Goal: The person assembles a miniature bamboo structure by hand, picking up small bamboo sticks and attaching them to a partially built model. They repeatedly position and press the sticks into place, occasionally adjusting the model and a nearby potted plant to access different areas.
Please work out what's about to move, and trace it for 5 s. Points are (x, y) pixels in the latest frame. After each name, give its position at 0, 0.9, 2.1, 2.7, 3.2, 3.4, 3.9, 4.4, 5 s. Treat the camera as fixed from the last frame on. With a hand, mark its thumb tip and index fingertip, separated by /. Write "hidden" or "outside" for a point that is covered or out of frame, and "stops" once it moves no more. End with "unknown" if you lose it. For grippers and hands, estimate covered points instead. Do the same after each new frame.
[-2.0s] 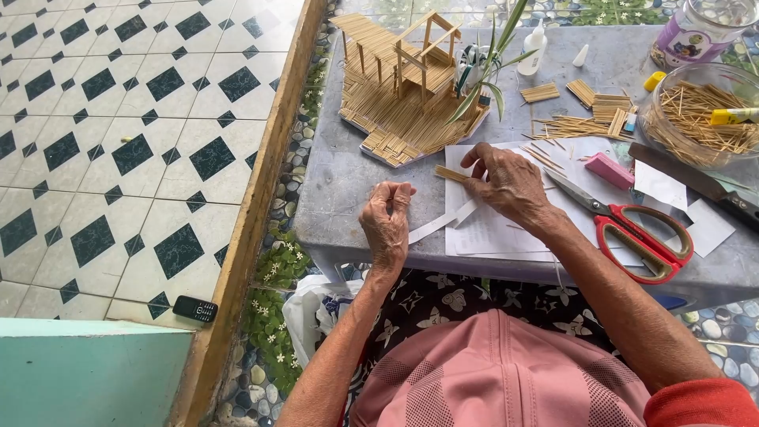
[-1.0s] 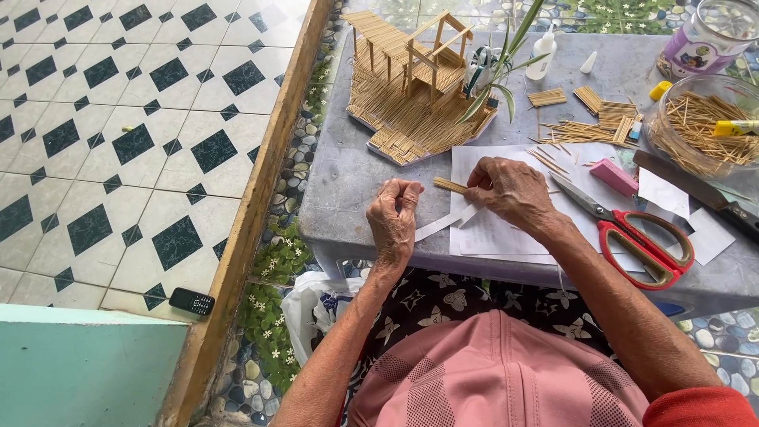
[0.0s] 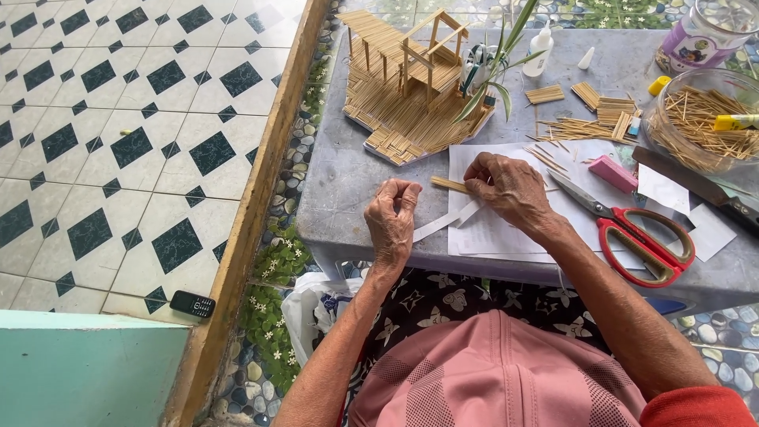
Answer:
left hand: (416, 183)/(416, 192) (411, 185)/(411, 176) (433, 194)/(434, 190) (430, 193)/(432, 189) (428, 193)/(429, 187) stops
right hand: (468, 184)/(471, 182) (463, 190)/(463, 184) (481, 186)/(482, 182) (541, 183)/(541, 182) (469, 193)/(472, 182) (458, 191)/(465, 180) (458, 199)/(463, 186) (462, 189)/(465, 188) (459, 192)/(463, 187)

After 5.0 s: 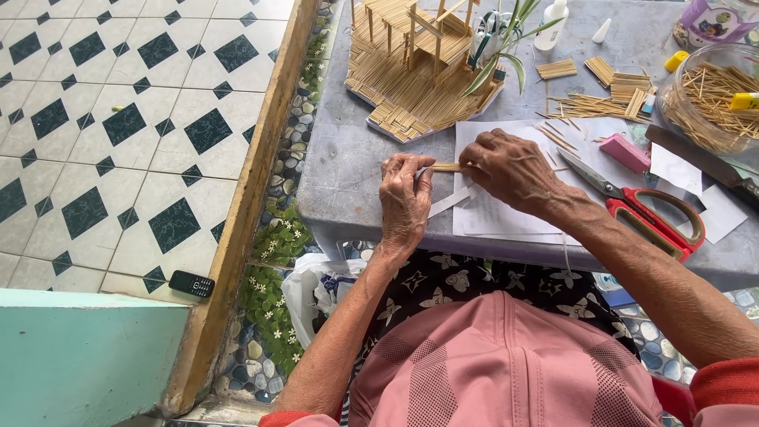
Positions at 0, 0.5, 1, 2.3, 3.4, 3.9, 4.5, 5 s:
small flat strip of bamboo sticks: (446, 167) (448, 163) (455, 159) (457, 165) (457, 169) (468, 170) (474, 170) (482, 169)
left hand: (428, 168)/(431, 165) (428, 169)/(431, 164) (429, 167)/(422, 155) (462, 165)/(459, 158) (472, 170)/(467, 167) (483, 172)/(477, 170) (489, 176)/(484, 182) (492, 180)/(492, 183)
right hand: (466, 169)/(470, 165) (461, 176)/(472, 165) (463, 175)/(471, 164) (480, 170)/(478, 173) (473, 187)/(478, 181) (475, 190)/(470, 202) (477, 196)/(476, 208) (477, 190)/(477, 201)

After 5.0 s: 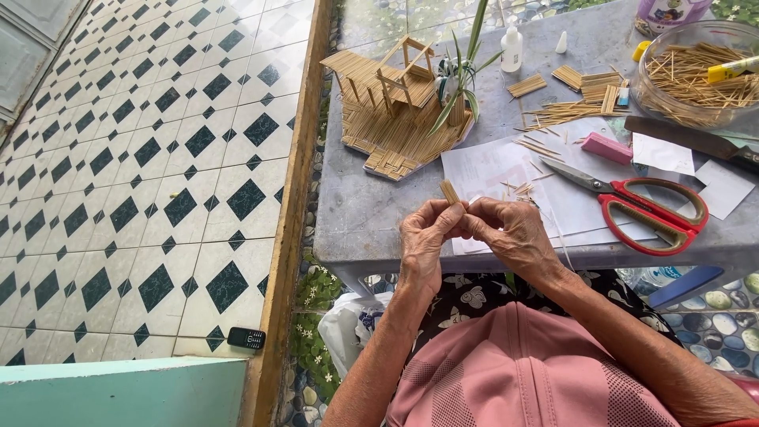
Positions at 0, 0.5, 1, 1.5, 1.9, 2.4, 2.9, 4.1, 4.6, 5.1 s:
small flat strip of bamboo sticks: (452, 196) (418, 189) (438, 161) stops
left hand: (461, 204)/(465, 205) (432, 194)/(430, 194) (442, 169)/(438, 172) (444, 164)/(438, 164) (438, 165)/(433, 165) stops
right hand: (450, 214)/(455, 223) (465, 200)/(464, 196) (449, 114)/(472, 82) (448, 107)/(465, 99) (448, 104)/(472, 105) (453, 102)/(465, 100) (451, 101)/(464, 96) (446, 96)/(462, 92) stops

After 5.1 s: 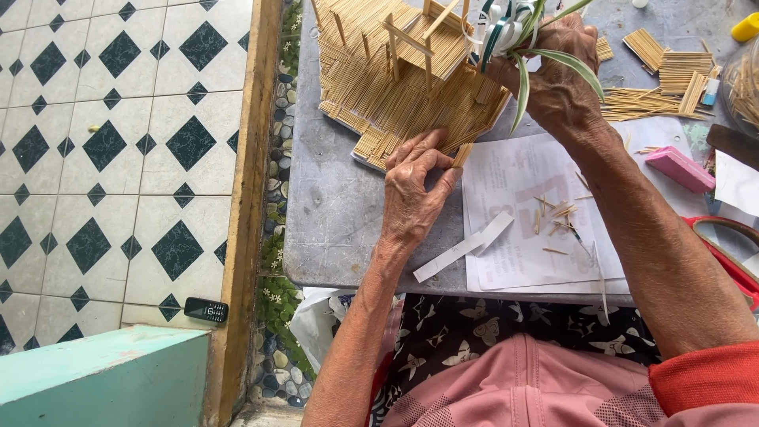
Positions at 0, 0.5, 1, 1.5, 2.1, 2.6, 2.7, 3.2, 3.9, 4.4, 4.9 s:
right hand: (478, 66)/(502, 51) (478, 78)/(504, 65) (486, 82)/(518, 63) (488, 87)/(520, 72) (513, 127)/(512, 123) (449, 171)/(457, 146) (447, 171)/(455, 149) (449, 167)/(459, 151) (459, 157)/(467, 147) (465, 155)/(471, 145) (466, 156)/(472, 146)

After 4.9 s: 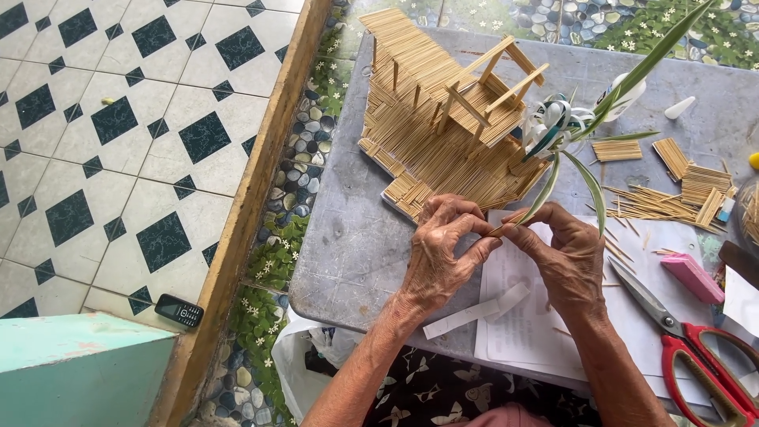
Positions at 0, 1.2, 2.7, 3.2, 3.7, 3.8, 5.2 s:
left hand: (500, 236)/(490, 234) (496, 235)/(488, 235) (501, 233)/(488, 232) (473, 214)/(463, 226) (459, 204)/(471, 216) (467, 210)/(479, 214) (506, 236)/(500, 235)

